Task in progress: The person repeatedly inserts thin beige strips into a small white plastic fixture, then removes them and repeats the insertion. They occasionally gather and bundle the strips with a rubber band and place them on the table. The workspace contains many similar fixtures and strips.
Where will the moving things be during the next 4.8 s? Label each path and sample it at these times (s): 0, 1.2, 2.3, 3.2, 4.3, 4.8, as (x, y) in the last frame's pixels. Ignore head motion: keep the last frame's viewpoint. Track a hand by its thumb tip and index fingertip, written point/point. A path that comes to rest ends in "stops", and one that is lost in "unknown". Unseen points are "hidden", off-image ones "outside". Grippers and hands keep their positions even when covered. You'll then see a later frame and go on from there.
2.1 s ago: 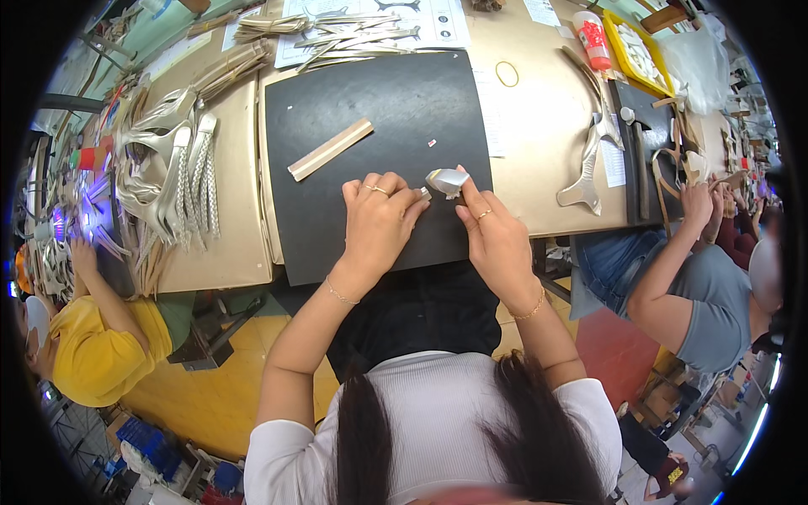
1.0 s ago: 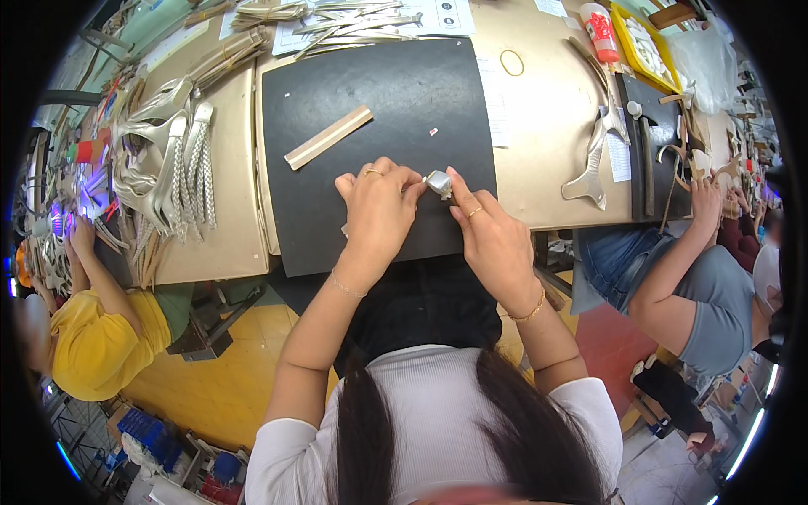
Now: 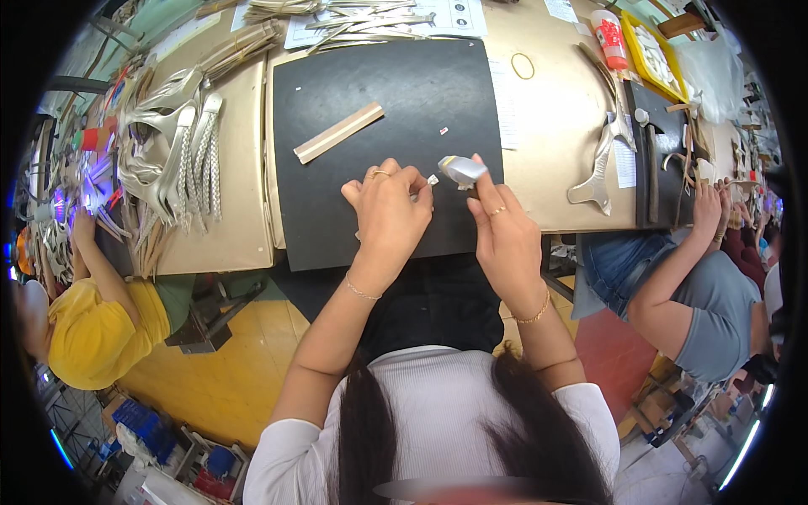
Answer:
small metal-headed hammer: (463, 172) (459, 174) (443, 174) (442, 171) (439, 164) (434, 168)
thin beige strip: (431, 182) (428, 184) (424, 186) (423, 183) (417, 173) (415, 176)
right hand: (466, 204)/(469, 158) (462, 204)/(465, 155) (450, 206)/(445, 159) (450, 206)/(444, 155) (457, 190)/(451, 155) (453, 194)/(446, 159)

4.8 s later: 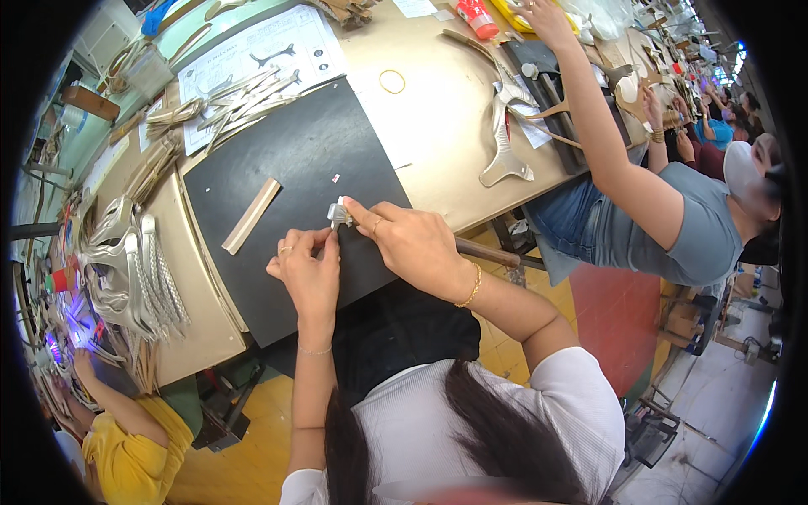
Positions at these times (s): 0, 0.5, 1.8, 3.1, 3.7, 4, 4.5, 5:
small metal-headed hammer: (341, 215) (347, 204) (342, 226) (338, 222) (332, 233) (334, 232) (336, 239) (339, 231)
thin beige strip: (333, 226) (334, 222) (328, 234) (330, 206) (329, 212) stops
left hand: (334, 235)/(329, 236) (339, 232)/(335, 235) (338, 243)/(334, 249) (339, 238)/(333, 241) (336, 246)/(332, 250) (337, 247)/(333, 250) (334, 256)/(331, 261) (332, 254)/(328, 255)
right hand: (368, 230)/(348, 202) (373, 221)/(352, 191) (362, 245)/(339, 211) (362, 239)/(341, 208) (355, 247)/(327, 218) (359, 246)/(333, 216) (357, 252)/(327, 220) (367, 246)/(339, 217)

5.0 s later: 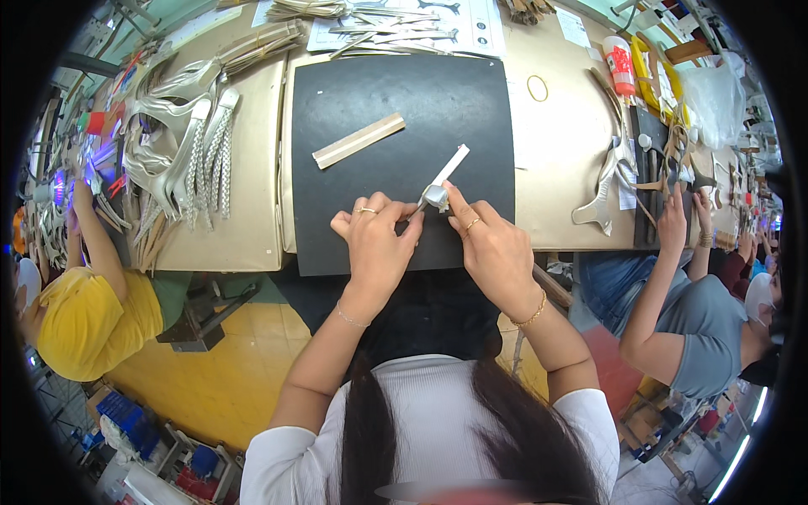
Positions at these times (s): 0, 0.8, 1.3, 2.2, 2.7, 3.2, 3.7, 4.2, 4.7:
small metal-headed hammer: (437, 197) (430, 206) (442, 213) (450, 220) (440, 211) (502, 151) (512, 144) (504, 181) (501, 180)
thin beige strip: (359, 140) (359, 140) (359, 140) (359, 140) (359, 140) (359, 140) (359, 140) (359, 140) (389, 126)
left hand: (415, 215)/(411, 214) (414, 219)/(410, 218) (412, 225)/(407, 223) (408, 230)/(404, 229) (397, 240)/(393, 237) (418, 213)/(412, 192) (445, 181)/(436, 159) (422, 135)/(421, 106) (384, 121)/(372, 102)
right hand: (456, 223)/(445, 185) (445, 233)/(438, 192) (446, 236)/(446, 193) (448, 242)/(450, 196) (451, 242)/(439, 196) (509, 179)/(512, 140) (518, 171)/(518, 146) (503, 204)/(505, 177) (503, 202)/(506, 173)

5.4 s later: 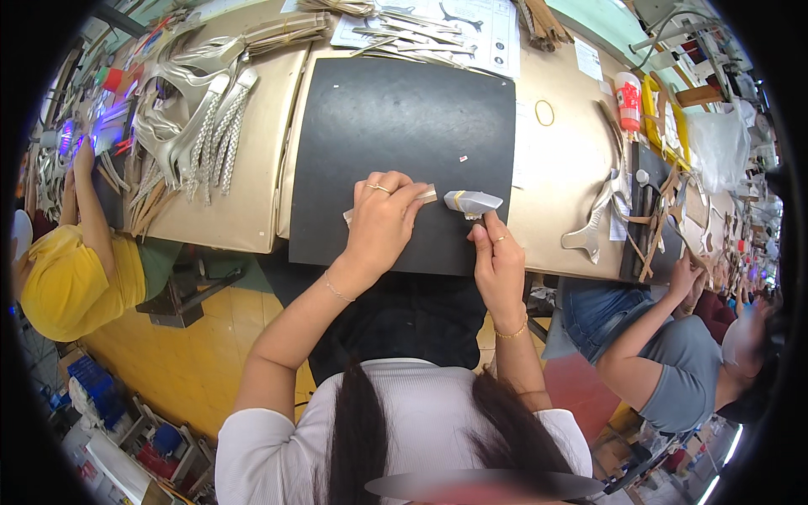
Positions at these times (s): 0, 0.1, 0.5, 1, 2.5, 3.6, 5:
small metal-headed hammer: (473, 203) (471, 201) (458, 191) (448, 189) (452, 197) (437, 203) (463, 186)
thin beige strip: (423, 196) (424, 195) (427, 195) (428, 194) (429, 190) (425, 198) (442, 186)
right hand: (478, 227)/(481, 204) (477, 224)/(481, 204) (464, 217)/(470, 180) (457, 213)/(459, 174) (459, 223)/(463, 183) (446, 230)/(448, 192) (469, 216)/(478, 173)

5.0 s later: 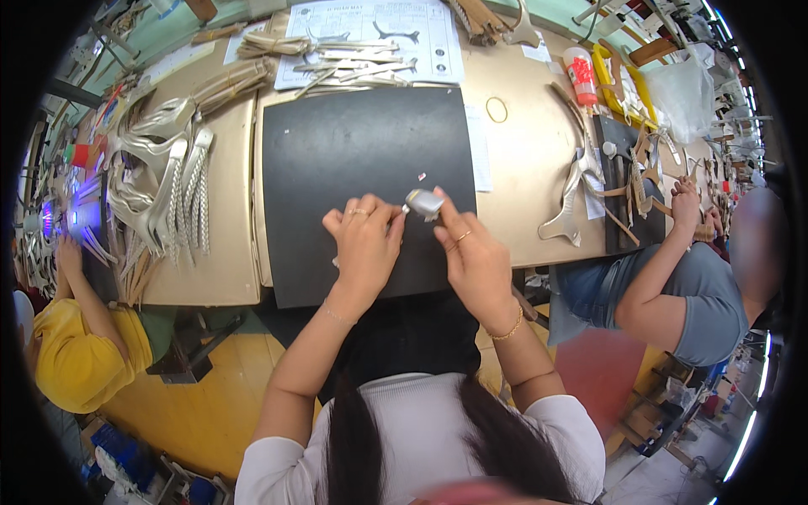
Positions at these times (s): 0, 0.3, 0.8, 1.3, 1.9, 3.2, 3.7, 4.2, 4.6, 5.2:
small metal-headed hammer: (425, 205) (431, 202) (419, 205) (420, 204) (419, 207) (420, 207) (400, 219) (411, 211) stops
thin beige strip: (404, 210) (408, 207) (405, 210) (402, 213) (402, 212) (396, 217) (390, 220) (390, 224) stops
left hand: (400, 217)/(398, 215) (404, 212)/(402, 210) (404, 215)/(401, 211) (396, 220)/(392, 217) (399, 220)/(395, 222) (386, 229)/(383, 227) (387, 230)/(384, 231) (382, 235)/(380, 231) (383, 236)/(378, 237) (377, 241)/(374, 240)
right hand: (438, 231)/(437, 189) (443, 229)/(442, 187) (433, 228)/(431, 190) (432, 228)/(428, 192) (433, 230)/(430, 191) (431, 235)/(425, 196) (422, 240)/(413, 197) (426, 235)/(416, 196) (421, 243)/(408, 203) (421, 241)/(411, 200)

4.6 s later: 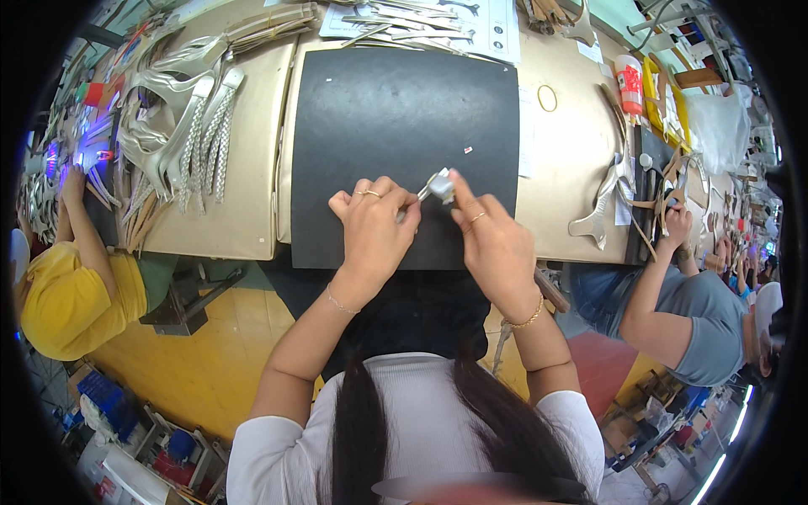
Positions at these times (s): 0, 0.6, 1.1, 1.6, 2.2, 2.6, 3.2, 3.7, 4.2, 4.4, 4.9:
small metal-headed hammer: (441, 187) (447, 184) (424, 204) (477, 171) (443, 181) (457, 180) (441, 187) (439, 180) (438, 188) (438, 197) (444, 189)
thin beige strip: (423, 193) (421, 195) (429, 185) (424, 193) (423, 192) (428, 187) (422, 192) (425, 188) (431, 177) (435, 173) (437, 171)
right hand: (456, 218)/(451, 174) (456, 216)/(454, 172) (447, 226)/(440, 180) (472, 201)/(476, 155) (459, 209)/(455, 171) (458, 208)/(458, 164) (454, 210)/(449, 169) (458, 211)/(453, 165) (452, 216)/(447, 175) (446, 222)/(442, 178) (446, 222)/(444, 175)

